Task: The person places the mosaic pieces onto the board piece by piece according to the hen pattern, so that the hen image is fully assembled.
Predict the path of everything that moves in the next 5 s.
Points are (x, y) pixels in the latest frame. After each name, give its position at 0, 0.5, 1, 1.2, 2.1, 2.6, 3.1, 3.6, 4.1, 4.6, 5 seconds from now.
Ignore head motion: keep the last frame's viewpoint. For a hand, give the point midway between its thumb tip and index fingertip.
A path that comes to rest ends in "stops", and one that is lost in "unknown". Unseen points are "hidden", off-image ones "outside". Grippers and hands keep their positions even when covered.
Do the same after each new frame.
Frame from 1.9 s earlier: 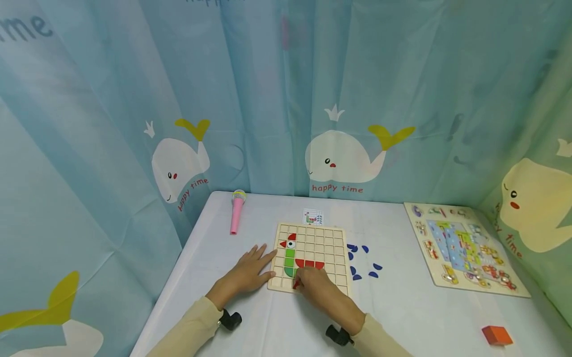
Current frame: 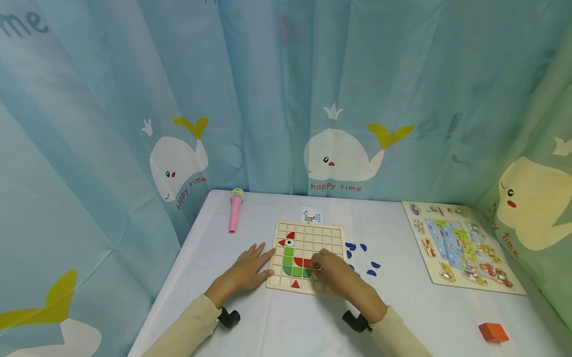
blue semicircle mosaic piece: (364, 247) (364, 247) (364, 249) (365, 254) (366, 251) (364, 251) (335, 250) (320, 254) stops
right hand: (324, 271) (374, 246) (377, 252) (379, 252) (377, 255) (374, 255) (344, 254) (330, 257) stops

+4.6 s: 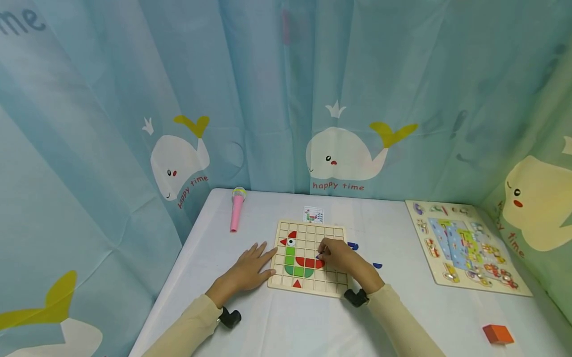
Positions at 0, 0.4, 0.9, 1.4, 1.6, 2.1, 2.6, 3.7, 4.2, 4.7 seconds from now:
blue semicircle mosaic piece: (356, 247) (356, 247) (356, 247) (356, 247) (356, 247) (357, 246) (361, 242) (340, 243) (331, 246) (329, 247)
right hand: (330, 256) (331, 256) (329, 255) (331, 254) (342, 247) (368, 247) (370, 246) (346, 247) (339, 249) (341, 248)

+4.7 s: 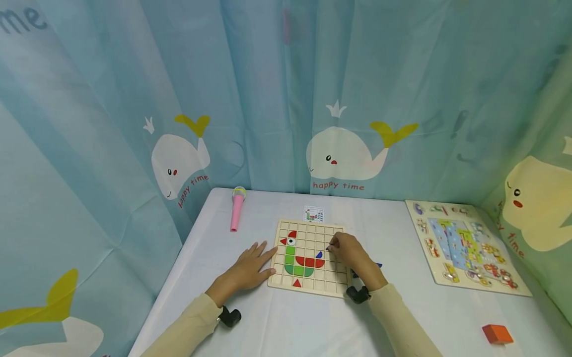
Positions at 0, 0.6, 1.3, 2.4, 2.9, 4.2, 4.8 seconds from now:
blue semicircle mosaic piece: hidden hidden (351, 245) (357, 243) (349, 244) (333, 254) (329, 257)
right hand: (341, 248) (349, 242) (365, 248) (368, 245) (358, 249) (342, 258) (346, 256)

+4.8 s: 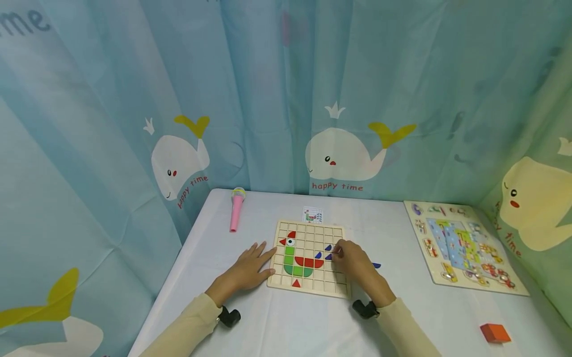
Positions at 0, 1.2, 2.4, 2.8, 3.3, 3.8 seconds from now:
blue semicircle mosaic piece: (377, 265) (376, 265) (378, 258) (374, 258) (346, 260) (333, 264)
right hand: (345, 256) (388, 266) (387, 261) (384, 262) (356, 263) (342, 268)

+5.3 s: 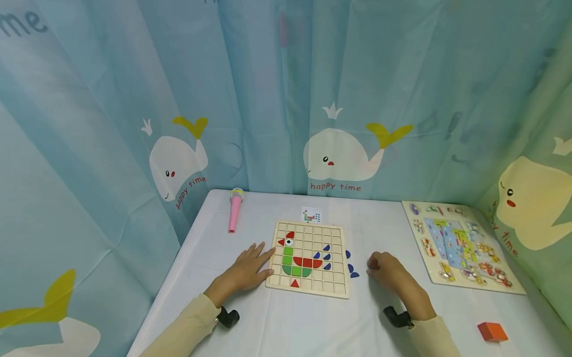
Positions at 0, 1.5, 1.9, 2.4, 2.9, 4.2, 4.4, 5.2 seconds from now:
blue semicircle mosaic piece: (370, 270) (376, 257) (357, 247) (337, 247) stops
right hand: (381, 270) (388, 260) (369, 252) (348, 250) (349, 252) (361, 257) (364, 258) (365, 261)

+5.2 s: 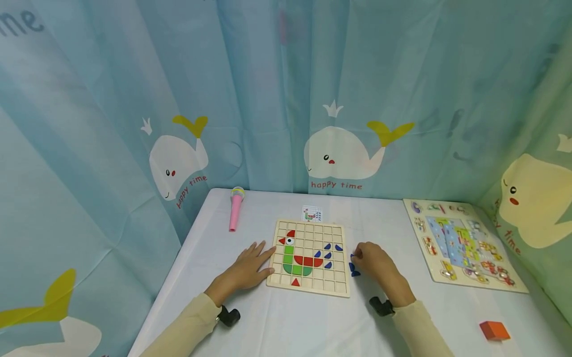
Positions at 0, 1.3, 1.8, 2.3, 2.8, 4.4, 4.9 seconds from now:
blue semicircle mosaic piece: (353, 256) (339, 253) stops
right hand: (366, 260) (349, 259) (351, 260) (354, 261) (362, 267) (370, 262) (354, 265)

